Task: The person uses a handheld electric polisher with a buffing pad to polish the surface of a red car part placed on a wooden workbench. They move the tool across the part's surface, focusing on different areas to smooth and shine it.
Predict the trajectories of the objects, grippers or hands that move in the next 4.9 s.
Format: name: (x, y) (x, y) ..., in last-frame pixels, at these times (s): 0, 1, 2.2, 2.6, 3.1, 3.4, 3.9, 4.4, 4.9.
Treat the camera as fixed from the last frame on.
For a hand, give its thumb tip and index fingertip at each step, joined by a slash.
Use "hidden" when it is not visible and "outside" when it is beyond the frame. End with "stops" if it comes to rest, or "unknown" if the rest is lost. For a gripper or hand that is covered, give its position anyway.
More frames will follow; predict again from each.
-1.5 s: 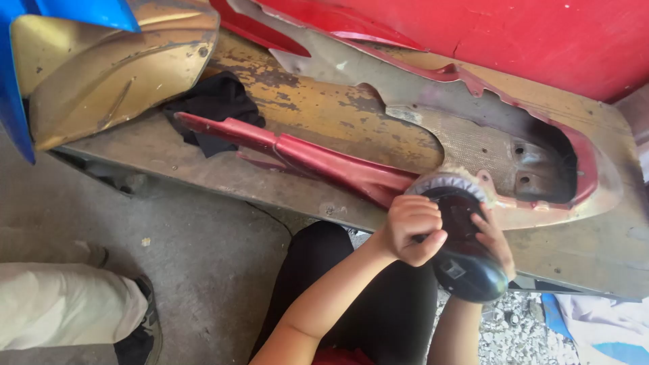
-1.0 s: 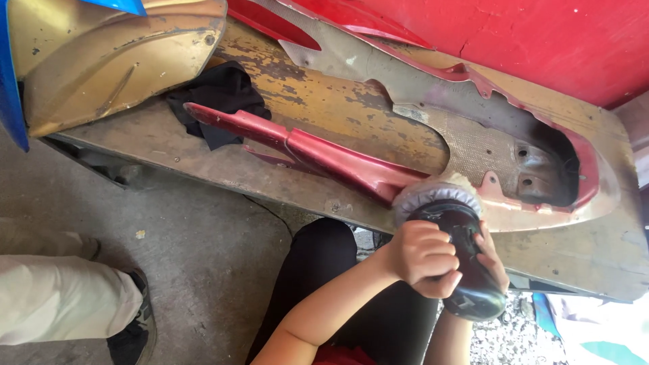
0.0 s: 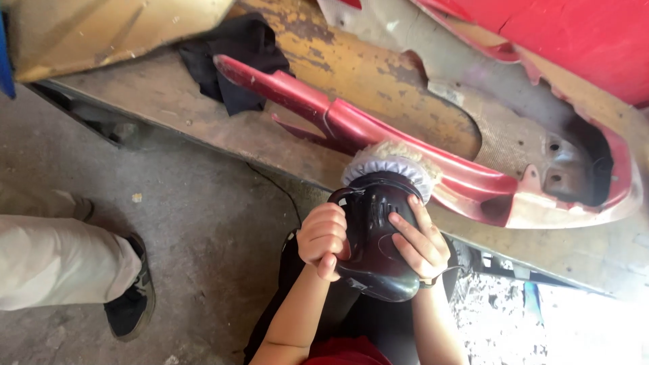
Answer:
black electric polisher with buffing pad: (379, 223) (327, 195) (295, 177) (301, 189) (284, 182) (283, 180) (304, 198) (322, 208) (353, 219)
left hand: (339, 256)/(336, 246) (258, 234)/(276, 229) (208, 216)/(241, 209) (224, 219)/(251, 216) (205, 219)/(235, 214) (199, 226)/(232, 217) (220, 245)/(249, 235) (239, 240)/(263, 236) (271, 252)/(289, 245)
right hand: (392, 233)/(400, 235) (333, 207)/(334, 211) (293, 193)/(286, 196) (299, 201)/(294, 203) (281, 197)/(275, 200) (285, 196)/(275, 198) (309, 214)/(302, 218) (325, 222)/(323, 224) (358, 237)/(362, 241)

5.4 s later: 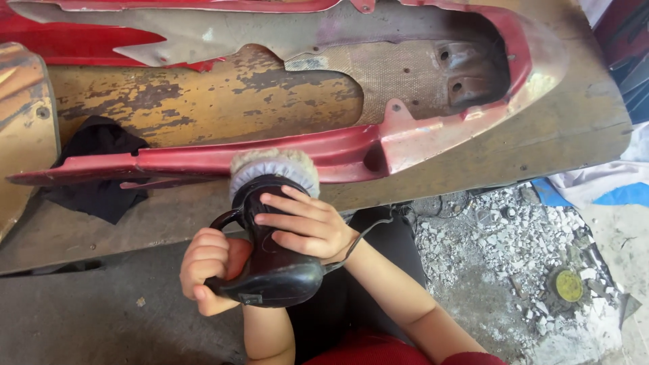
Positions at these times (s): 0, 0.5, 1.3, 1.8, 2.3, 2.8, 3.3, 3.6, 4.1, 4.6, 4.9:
black electric polisher with buffing pad: (272, 228) (325, 229) (373, 183) (410, 160) (436, 126) (450, 127) (549, 25) outside (516, 23) (482, 86) (451, 84)
faded red U-shaped body fairing: (377, 91) (377, 91) (377, 91) (377, 91) (353, 66) (355, 83) (357, 97) (360, 109) (340, 104) (343, 101) (334, 103)
left hand: (200, 288)/(228, 270) (268, 258)/(279, 252) (307, 181)/(313, 164) (342, 140)/(350, 133) (326, 128)/(312, 144) (341, 148)/(327, 159) (298, 136)/(283, 149) (316, 154)/(300, 160) (285, 131)/(263, 135) (309, 116)/(285, 93) (453, 65)/(435, 35)
right hand: (281, 238)/(279, 234) (335, 231)/(339, 225) (360, 208)/(385, 145) (393, 175)/(435, 121) (423, 134)/(465, 99) (436, 135)/(484, 98) (535, 31)/outside outside (525, 32)/outside (480, 104)/(490, 53) (430, 122)/(434, 67)

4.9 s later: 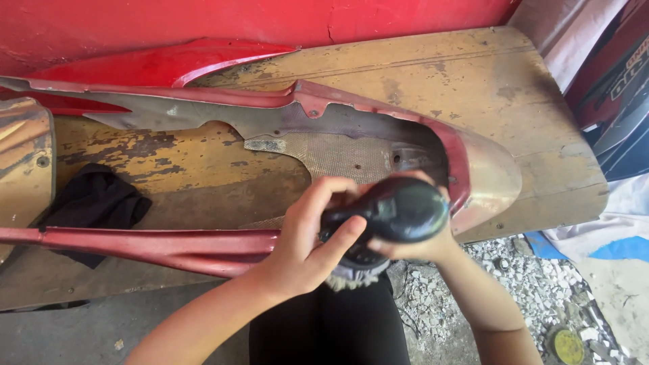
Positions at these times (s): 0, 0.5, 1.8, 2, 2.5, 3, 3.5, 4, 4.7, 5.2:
black electric polisher with buffing pad: (385, 221) (405, 204) (364, 173) (339, 176) (339, 167) (367, 162) (377, 157) (382, 161) (394, 149) (383, 148)
left hand: (364, 232)/(361, 186) (386, 202)/(363, 211) (334, 161)/(325, 179) (303, 167)/(305, 192) (308, 155)/(305, 182) (342, 151)/(327, 177) (354, 141)/(342, 170) (354, 147)/(339, 178) (370, 132)/(357, 157) (365, 131)/(345, 158)
right hand: (377, 241)/(381, 187) (383, 229)/(417, 165) (358, 193)/(364, 144) (338, 199)/(336, 151) (339, 190)/(336, 140) (363, 189)/(362, 143) (371, 181)/(370, 137) (378, 184)/(378, 137) (386, 174)/(389, 127) (378, 174)/(381, 126)

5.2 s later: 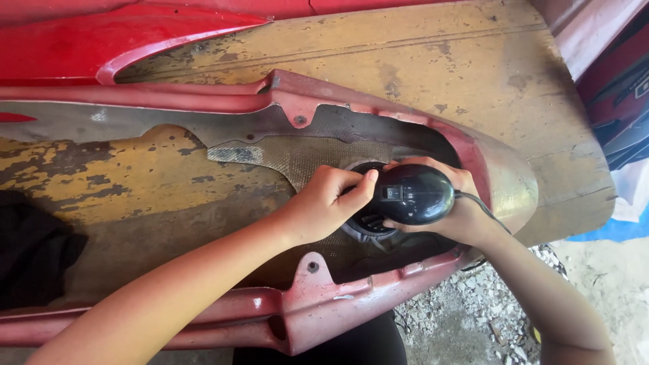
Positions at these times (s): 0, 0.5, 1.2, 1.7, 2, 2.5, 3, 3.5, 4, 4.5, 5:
black electric polisher with buffing pad: (398, 198) (389, 199) (366, 176) (346, 162) (335, 142) (319, 149) (275, 148) (238, 141) (241, 139) (341, 150) (379, 137)
left hand: (376, 178)/(348, 205) (366, 178)/(347, 206) (347, 148)/(329, 176) (327, 126)/(313, 159) (310, 102)/(313, 126) (295, 115)/(285, 148) (259, 110)/(248, 142) (210, 94)/(203, 127) (200, 89)/(207, 118) (314, 109)/(302, 146) (349, 94)/(337, 128)
right hand: (390, 227)/(394, 168) (382, 231)/(387, 176) (365, 202)/(369, 159) (349, 187)/(348, 145) (338, 165)/(341, 123) (317, 174)/(320, 127) (270, 171)/(280, 120) (234, 162)/(246, 107) (238, 164)/(248, 105) (348, 176)/(346, 118) (383, 161)/(390, 106)

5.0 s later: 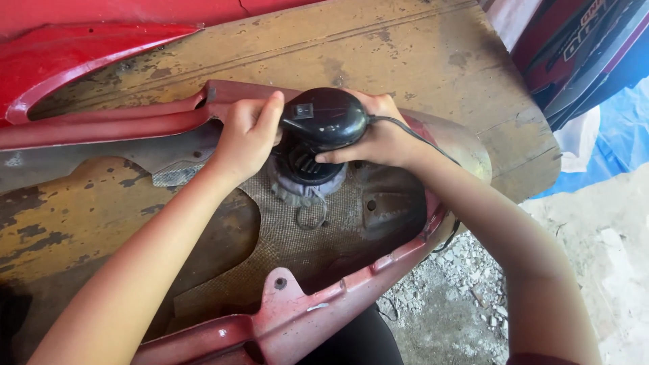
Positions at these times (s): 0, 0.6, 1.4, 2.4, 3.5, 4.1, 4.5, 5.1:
black electric polisher with buffing pad: (316, 137) (373, 138) (427, 168) (382, 229) (349, 263) (314, 263) (282, 263) (176, 313)
left hand: (277, 96)/(273, 134) (348, 91)/(336, 127) (411, 113)/(398, 145) (340, 212)/(329, 248) (309, 263)/(296, 303) (272, 270)/(261, 310) (230, 263)/(237, 311) (108, 331)/(143, 361)
right hand: (323, 162)/(321, 104) (381, 161)/(382, 108) (427, 185)/(434, 136) (394, 264)/(388, 203) (369, 293)/(341, 234) (336, 289)/(303, 234) (304, 300)/(275, 234) (201, 351)/(157, 281)

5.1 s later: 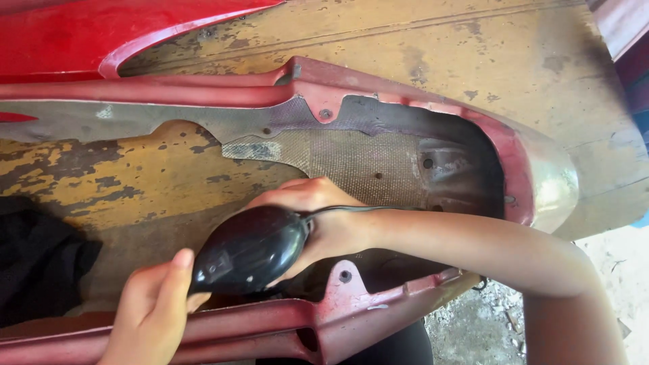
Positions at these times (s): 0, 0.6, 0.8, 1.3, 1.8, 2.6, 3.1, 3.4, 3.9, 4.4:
black electric polisher with buffing pad: (248, 251) (269, 231) (342, 216) (424, 212) (466, 204) (507, 217) outside outside outside (644, 286)
left hand: (185, 257)/(209, 290) (201, 247)/(209, 283) (296, 215)/(290, 251) (396, 190)/(397, 219) (455, 194)/(436, 222) (498, 206)/(470, 232) outside outside outside outside
right hand: (276, 287)/(245, 216) (299, 264)/(262, 201) (363, 251)/(337, 188) (425, 238)/(423, 178) (468, 235)/(470, 172) (512, 235)/(516, 188) outside (570, 326)/outside (570, 287)/(642, 249) (566, 277)/(604, 245)

